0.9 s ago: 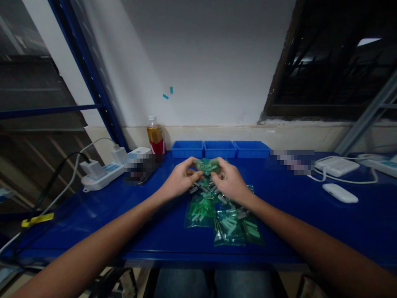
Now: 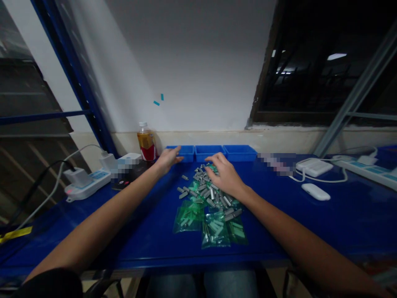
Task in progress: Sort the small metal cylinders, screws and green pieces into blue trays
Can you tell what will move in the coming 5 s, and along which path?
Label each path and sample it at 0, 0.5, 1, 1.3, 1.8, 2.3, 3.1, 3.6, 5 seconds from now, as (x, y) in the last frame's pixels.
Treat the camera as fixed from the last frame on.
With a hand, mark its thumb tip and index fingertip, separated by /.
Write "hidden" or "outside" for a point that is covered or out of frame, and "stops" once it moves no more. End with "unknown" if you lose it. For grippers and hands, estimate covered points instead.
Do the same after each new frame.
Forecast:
small metal cylinder: (185, 177) (186, 176) (196, 173) (198, 175) (196, 173) (197, 173) hidden hidden hidden
left hand: (183, 148)/(182, 151) (187, 178)/(188, 177) (196, 174)/(197, 179) (198, 180)/(200, 172) (195, 175)/(195, 178) (194, 173)/(196, 173) (194, 186)/(196, 185) (190, 170)/(190, 171) (195, 177)/(198, 176)
right hand: (208, 168)/(204, 162) (207, 170)/(205, 165) (200, 177)/(199, 175) (203, 173)/(203, 178) (200, 178)/(199, 176) (198, 177)/(198, 174) (203, 151)/(206, 149) (195, 170)/(192, 165) (199, 177)/(199, 176)

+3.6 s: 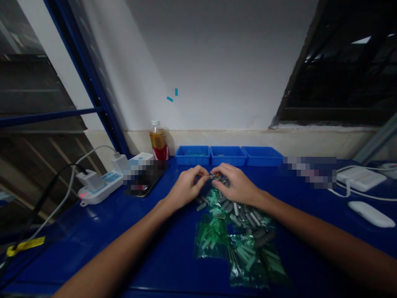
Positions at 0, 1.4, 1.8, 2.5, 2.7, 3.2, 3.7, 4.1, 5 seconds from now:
small metal cylinder: (211, 176) (218, 184) (218, 186) (223, 178) (231, 148) hidden hidden hidden hidden
small metal cylinder: hidden hidden hidden hidden (203, 199) (199, 194) (198, 196) (199, 195) (214, 187)
left hand: (209, 178)/(209, 179) (218, 189)/(219, 186) (219, 191)/(221, 184) (203, 203)/(208, 195) (196, 204)/(202, 199) (196, 199)/(197, 188) (197, 201)/(194, 198) (198, 198)/(194, 196) (211, 186)/(208, 194)
right hand: (215, 178)/(211, 172) (223, 190)/(222, 188) (223, 188)/(223, 190) (227, 181)/(225, 179) (230, 152)/(230, 150) (222, 155)/(225, 152) unknown

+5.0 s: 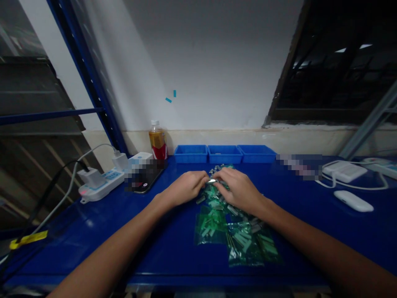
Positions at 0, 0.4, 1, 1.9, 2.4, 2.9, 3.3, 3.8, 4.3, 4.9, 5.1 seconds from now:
small metal cylinder: (212, 180) (211, 176) (213, 177) (214, 175) (215, 175) (213, 175) (216, 153) (217, 152) hidden hidden hidden
left hand: (209, 179)/(206, 187) (211, 179)/(211, 177) (212, 181)/(213, 176) (213, 177)/(213, 186) (216, 181)/(215, 175) (212, 178)/(210, 184) (203, 179)/(205, 179) (197, 189)/(198, 188) (199, 189)/(198, 187) (200, 185)/(202, 185) (200, 183)/(203, 182)
right hand: (215, 184)/(213, 181) (216, 178)/(216, 179) (217, 179)/(215, 178) (220, 178)/(215, 176) (221, 175)/(218, 174) (217, 179)/(213, 176) (219, 157)/(217, 154) (217, 150)/(220, 149) (217, 152)/(220, 150) (213, 155)/(215, 155) (212, 153)/(215, 154)

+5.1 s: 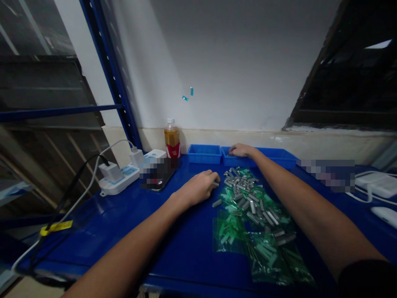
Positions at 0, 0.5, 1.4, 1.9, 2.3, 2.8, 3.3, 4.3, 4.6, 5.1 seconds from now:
small metal cylinder: hidden (225, 176) (229, 181) (230, 181) (233, 176) (236, 159) (227, 151) (228, 154) hidden hidden
small metal cylinder: (217, 203) (217, 203) (217, 203) (217, 203) (217, 203) (217, 203) (217, 203) (217, 203) (219, 192) (223, 177)
left hand: (216, 185)/(219, 184) (222, 176)/(224, 169) (224, 179)/(224, 184) (227, 184)/(230, 180) (231, 172)/(229, 181) (229, 166)/(230, 181) (233, 175)/(230, 186) (232, 176)/(229, 186) (223, 189)/(222, 189) (223, 175)/(222, 179)
right hand: (227, 154)/(229, 155) (230, 183)/(226, 177) (235, 185)/(231, 180) (237, 183)/(232, 184) (240, 178)/(236, 176) (241, 160)/(238, 159) (229, 152)/(226, 152) (233, 156)/(231, 157) (237, 150)/(235, 150) (241, 181)/(236, 172)

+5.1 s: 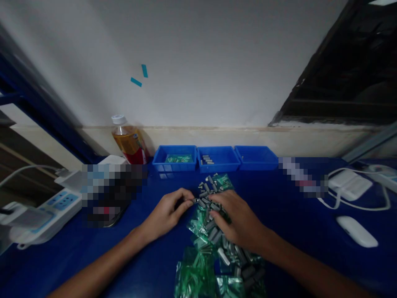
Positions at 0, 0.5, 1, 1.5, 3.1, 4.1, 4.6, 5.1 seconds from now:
small metal cylinder: (194, 201) (216, 210) (214, 204) (216, 208) hidden hidden hidden hidden
small metal screw: hidden hidden hidden hidden (198, 186) (202, 181) stops
left hand: (193, 203)/(194, 204) (215, 207)/(211, 206) (212, 207)/(212, 206) (212, 210)/(213, 206) (199, 190)/(197, 188) (204, 181)/(199, 183) (201, 182)/(204, 181) (203, 185)/(205, 182)
right hand: (214, 212)/(208, 202) (221, 213)/(217, 211) (220, 211)/(217, 204) (222, 213)/(217, 211) (214, 157)/(215, 154) (203, 187)/(202, 184) (206, 181)/(205, 187) (207, 182)/(206, 186)

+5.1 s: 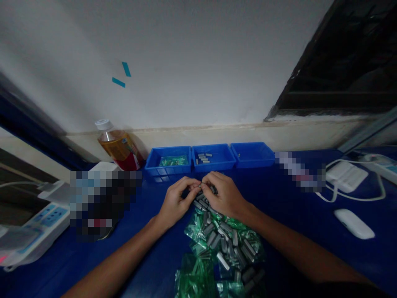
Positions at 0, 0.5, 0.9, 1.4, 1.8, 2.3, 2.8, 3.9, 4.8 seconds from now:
small metal screw: (201, 185) (245, 157) hidden hidden hidden hidden hidden hidden hidden
small metal screw: hidden hidden hidden (213, 169) (242, 155) hidden hidden hidden hidden
small metal screw: hidden hidden hidden hidden hidden (198, 183) (225, 154) hidden hidden
small metal screw: hidden hidden hidden hidden hidden hidden hidden (200, 182) (207, 171)
left hand: (199, 189)/(201, 185) (196, 192)/(196, 191) (195, 187)/(191, 189) (195, 188)/(199, 188) (198, 195)/(203, 193) (198, 184)/(194, 182) (199, 180)/(204, 174) (200, 183)/(195, 180) (207, 169)/(205, 181)
right hand: (203, 186)/(202, 189) (247, 155)/(247, 157) (224, 165)/(225, 162) (215, 169)/(219, 173) (244, 155)/(249, 159) (201, 189)/(197, 187) (226, 155)/(226, 158) (202, 186)/(200, 184) (211, 175)/(207, 173)

